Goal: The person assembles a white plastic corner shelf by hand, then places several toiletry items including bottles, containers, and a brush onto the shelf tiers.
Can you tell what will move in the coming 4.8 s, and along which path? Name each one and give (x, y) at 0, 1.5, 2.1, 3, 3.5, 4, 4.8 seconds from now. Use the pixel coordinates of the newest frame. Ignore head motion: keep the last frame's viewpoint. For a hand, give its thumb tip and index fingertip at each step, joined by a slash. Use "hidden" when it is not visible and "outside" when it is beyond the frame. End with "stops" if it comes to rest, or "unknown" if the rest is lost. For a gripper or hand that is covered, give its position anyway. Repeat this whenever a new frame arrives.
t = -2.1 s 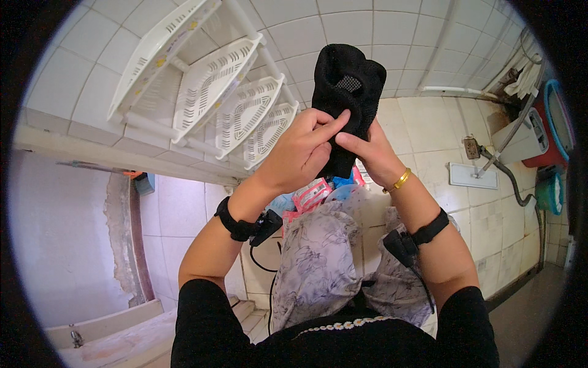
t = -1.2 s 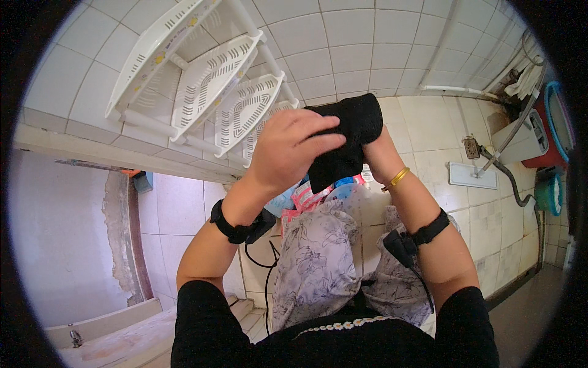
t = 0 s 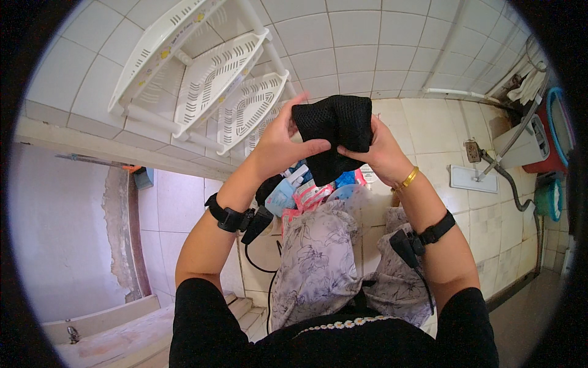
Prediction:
black mesh cloth: (334, 133) (325, 134) (315, 137) (261, 129) (265, 122) (266, 124) (263, 133)
left hand: (320, 146)/(312, 111) (313, 160)/(309, 122) (295, 164)/(313, 156) (260, 140)/(258, 132) (258, 133)/(259, 125) (264, 139)/(264, 131) (263, 144)/(262, 141)
right hand: (334, 156)/(336, 119) (329, 152)/(333, 126) (322, 151)/(323, 134) (321, 130)/(320, 117) (322, 125)/(323, 115) (320, 125)/(320, 117) (319, 129)/(319, 121)

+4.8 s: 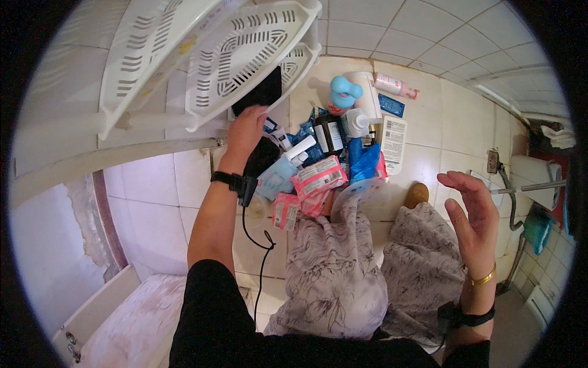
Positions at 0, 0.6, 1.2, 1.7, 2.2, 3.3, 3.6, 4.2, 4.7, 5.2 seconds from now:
black mesh cloth: (263, 155) (264, 156) (343, 173) (499, 211) (471, 184) (271, 85) (271, 84) (269, 87) (261, 95) (261, 95)
left hand: (264, 126)/(262, 118) (250, 186)/(246, 156) (316, 254)/(344, 237) (493, 326)/(531, 329) (461, 287)/(504, 240) (257, 106)/(256, 93) (258, 109)/(267, 91) (260, 111)/(270, 94) (352, 189)/(350, 189) (352, 196)/(349, 196)
right hand: (444, 211)/(447, 186) (466, 247)/(472, 219) (486, 324)/(490, 293) (522, 314)/(530, 262) (506, 288)/(513, 233) (474, 204)/(475, 165) (463, 198)/(464, 160) (461, 191)/(462, 157) unknown

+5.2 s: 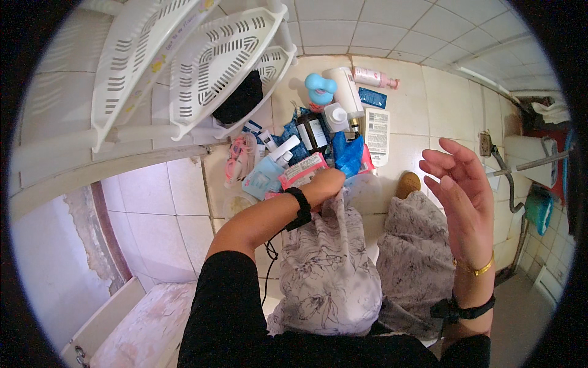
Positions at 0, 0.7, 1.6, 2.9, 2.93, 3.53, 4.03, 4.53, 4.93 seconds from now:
translucent perforated plastic disc: (355, 189) (293, 167) (274, 148) (248, 98) (246, 97) (231, 107) (226, 111) (221, 114) (236, 96)
left hand: (333, 191)/(330, 191) (247, 182)/(245, 178) (239, 184)/(233, 176) (215, 142)/(215, 114) (214, 140)/(212, 114) (214, 135)/(206, 118) (210, 130)/(206, 127) (218, 126)/(210, 129) (223, 119)/(209, 116)
right hand: (437, 185)/(437, 147) (444, 206)/(443, 161) (393, 186)/(393, 149) (388, 187)/(386, 152) (387, 187)/(386, 152) (377, 183)/(374, 150) (375, 188)/(373, 153) (391, 192)/(388, 155) (386, 192)/(382, 156)

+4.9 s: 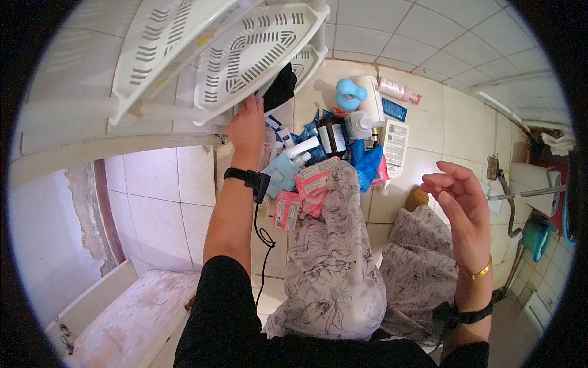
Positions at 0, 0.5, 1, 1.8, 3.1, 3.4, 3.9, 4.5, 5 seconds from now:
left hand: (260, 109)/(244, 104) (240, 110)/(239, 111) (247, 101)/(239, 99) (246, 103)/(241, 101) (255, 91)/(244, 84) (256, 90)/(249, 87) (251, 87)/(245, 79) (240, 90)/(233, 85) (243, 90)/(231, 84)
right hand: (438, 204)/(437, 171) (434, 204)/(433, 172) (428, 197)/(427, 166) (419, 193)/(419, 163) (422, 194)/(422, 164) (432, 198)/(431, 166) (436, 199)/(435, 167) unknown

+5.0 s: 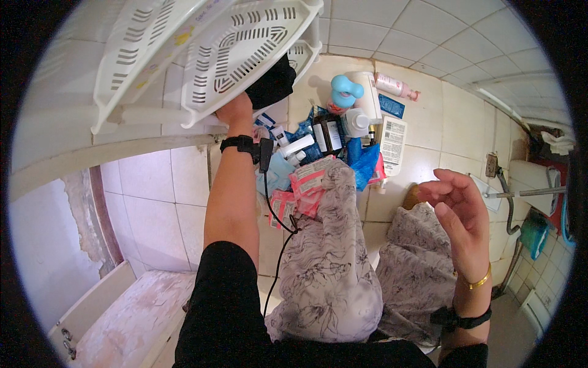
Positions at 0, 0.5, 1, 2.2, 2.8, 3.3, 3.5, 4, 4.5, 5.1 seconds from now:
black mesh cloth: (273, 84) (273, 84) (273, 84) (278, 74) (281, 72) (269, 85) (267, 84) (269, 84) (267, 85) (251, 98)
left hand: (233, 89)/(221, 82) (237, 85)/(227, 82) (240, 99)/(224, 88) (272, 92)/(273, 69) (268, 84)/(278, 70) (257, 107)/(270, 94) (255, 110)/(269, 94) (260, 117)/(275, 97) (263, 124)/(276, 108) (246, 193)/(259, 180)
right hand: (432, 214)/(434, 179) (433, 219)/(436, 180) (427, 213)/(428, 176) (412, 196)/(412, 166) (410, 188)/(410, 161) (417, 192)/(418, 164) (420, 194)/(420, 165) (430, 203)/(431, 173) (445, 218)/(446, 186) (425, 284)/(428, 247)

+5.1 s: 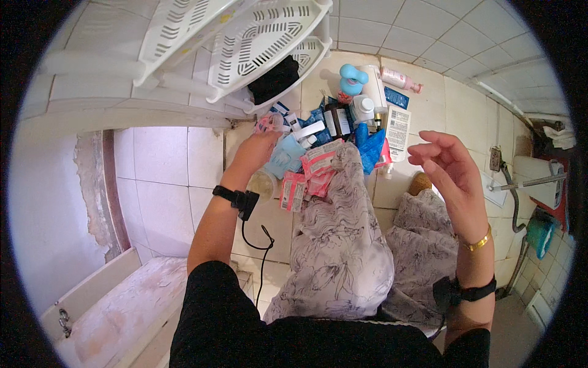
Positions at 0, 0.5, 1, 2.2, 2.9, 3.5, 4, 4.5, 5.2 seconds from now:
clear yellowish plastic cup: (263, 184) (263, 184) (255, 185) (317, 52) (312, 46) (317, 42) (316, 40) (317, 35) (304, 34)
left hand: (266, 152)/(278, 142) (237, 200)/(230, 184) (236, 204)/(233, 197) (300, 64)/(296, 58) (291, 54)/(289, 54) (297, 50)/(293, 50) (292, 42)/(289, 44) (294, 52)/(287, 50) (256, 123)/(254, 120)
right hand: (423, 171)/(418, 143) (393, 212)/(389, 181) (402, 213)/(400, 180) (443, 146)/(439, 119) (431, 139)/(429, 115) (433, 140)/(431, 117) (421, 136)/(419, 115) (417, 134)/(415, 112) (402, 136)/(399, 115)

